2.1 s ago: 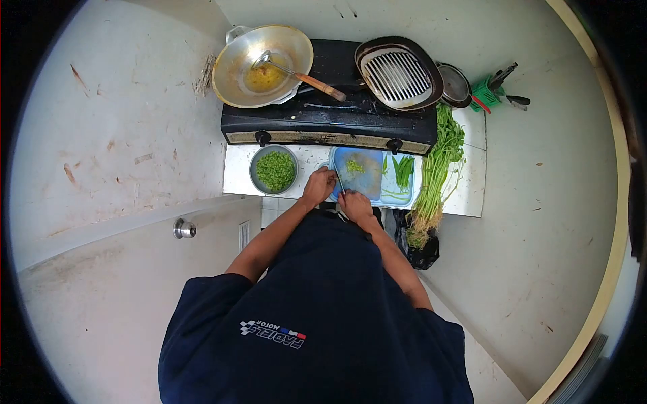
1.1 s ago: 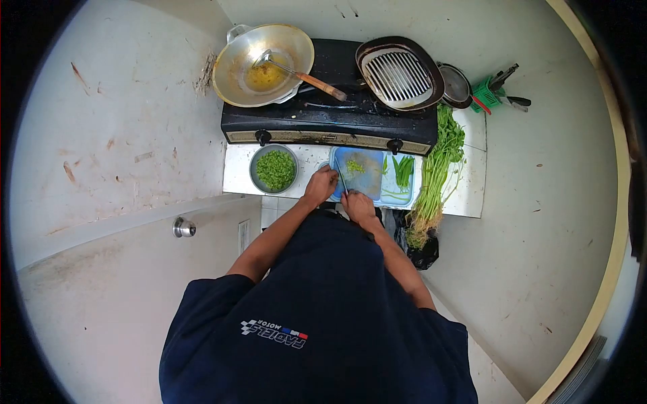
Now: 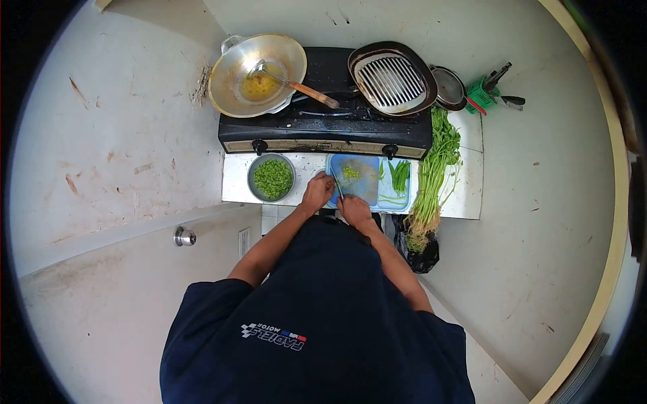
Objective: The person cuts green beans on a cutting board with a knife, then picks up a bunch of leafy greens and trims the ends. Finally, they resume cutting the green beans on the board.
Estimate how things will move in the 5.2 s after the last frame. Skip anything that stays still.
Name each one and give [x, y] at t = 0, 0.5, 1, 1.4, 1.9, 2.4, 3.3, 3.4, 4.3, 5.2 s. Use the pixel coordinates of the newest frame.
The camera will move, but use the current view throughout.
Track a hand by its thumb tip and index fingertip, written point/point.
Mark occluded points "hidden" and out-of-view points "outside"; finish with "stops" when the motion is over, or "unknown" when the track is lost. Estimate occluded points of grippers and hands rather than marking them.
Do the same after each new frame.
right hand: [338, 200]/[347, 205] [339, 200]/[348, 205] [336, 199]/[344, 204] [338, 203]/[348, 207] [338, 203]/[347, 206] [336, 202]/[346, 206] [339, 204]/[348, 207] [338, 204]/[347, 208] [339, 205]/[349, 210] [352, 201]/[360, 202]

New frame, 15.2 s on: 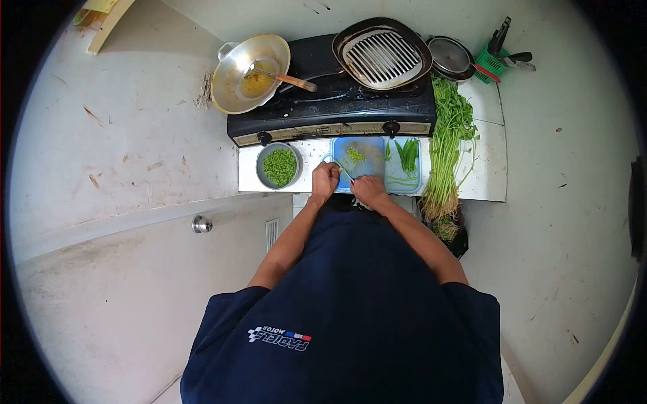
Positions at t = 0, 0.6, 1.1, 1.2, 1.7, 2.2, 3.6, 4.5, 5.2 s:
small kitchen knife: [348, 174] [347, 175] [347, 174] [348, 175] [349, 174] [348, 179] [354, 184] [358, 183] [352, 185]
right hand: [352, 184]/[359, 188] [350, 185]/[359, 187] [351, 186]/[359, 189] [352, 187]/[360, 190] [354, 184]/[363, 188] [350, 188]/[360, 190] [362, 200]/[372, 205] [364, 197]/[374, 198] [357, 196]/[366, 200]

